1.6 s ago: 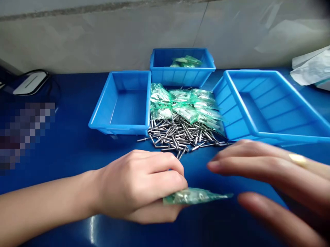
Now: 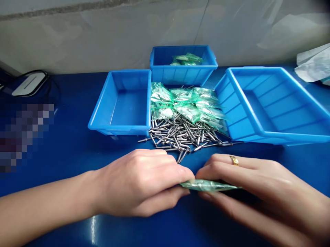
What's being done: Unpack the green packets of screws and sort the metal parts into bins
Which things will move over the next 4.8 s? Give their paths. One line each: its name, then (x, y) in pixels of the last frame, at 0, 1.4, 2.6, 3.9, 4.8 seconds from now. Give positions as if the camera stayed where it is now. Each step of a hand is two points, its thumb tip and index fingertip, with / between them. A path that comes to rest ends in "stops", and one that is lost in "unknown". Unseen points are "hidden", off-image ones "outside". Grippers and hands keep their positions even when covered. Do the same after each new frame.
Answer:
green packet of screws: (207, 185) (205, 180) (207, 176) hidden (200, 176)
left hand: (189, 180)/(190, 188) (195, 181)/(177, 190) (188, 176)/(190, 185) (179, 180)/(216, 186) (182, 180)/(213, 168)
right hand: (186, 213)/(197, 190) (200, 181)/(215, 198) (201, 192)/(206, 194) (195, 198)/(177, 152) (208, 198)/(197, 150)

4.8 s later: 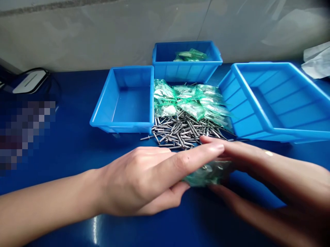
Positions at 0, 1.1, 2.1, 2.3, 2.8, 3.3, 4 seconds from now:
left hand: (188, 178)/(220, 166) (196, 179)/(202, 171) (187, 173)/(201, 170) (188, 173)/(201, 169) (187, 171)/(200, 168) (190, 172)/(202, 169) (192, 174)/(199, 166)
right hand: (213, 197)/(203, 148) (217, 191)/(200, 156) (209, 196)/(196, 157) (210, 190)/(195, 154) (210, 191)/(194, 156) (207, 182)/(187, 158) (208, 174)/(191, 162)

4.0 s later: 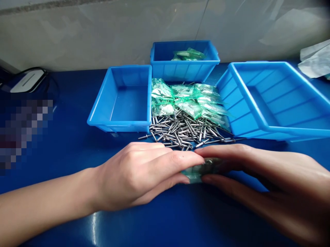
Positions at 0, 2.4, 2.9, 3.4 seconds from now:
green packet of screws: (202, 170) (224, 210) (221, 184) (218, 161)
left hand: (188, 172)/(195, 164) (177, 210)/(187, 214) unknown

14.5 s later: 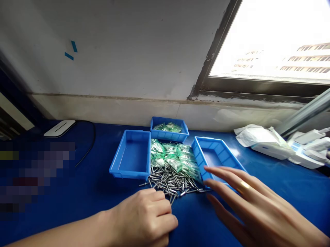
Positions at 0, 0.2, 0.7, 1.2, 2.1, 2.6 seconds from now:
green packet of screws: hidden hidden hidden (183, 208) (177, 214) (177, 209)
left hand: (169, 224)/(164, 228) (168, 224)/(161, 229) (171, 224)/(165, 222) (174, 217)/(167, 223) (169, 225)/(161, 222) (171, 211)/(159, 218)
right hand: (203, 201)/(199, 191) (196, 175)/(194, 187) unknown

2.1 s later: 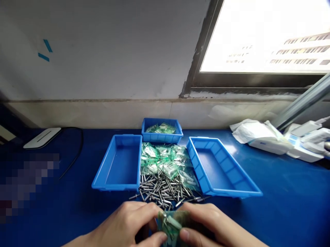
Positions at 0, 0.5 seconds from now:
left hand: (163, 241)/(155, 238) (164, 226)/(151, 235)

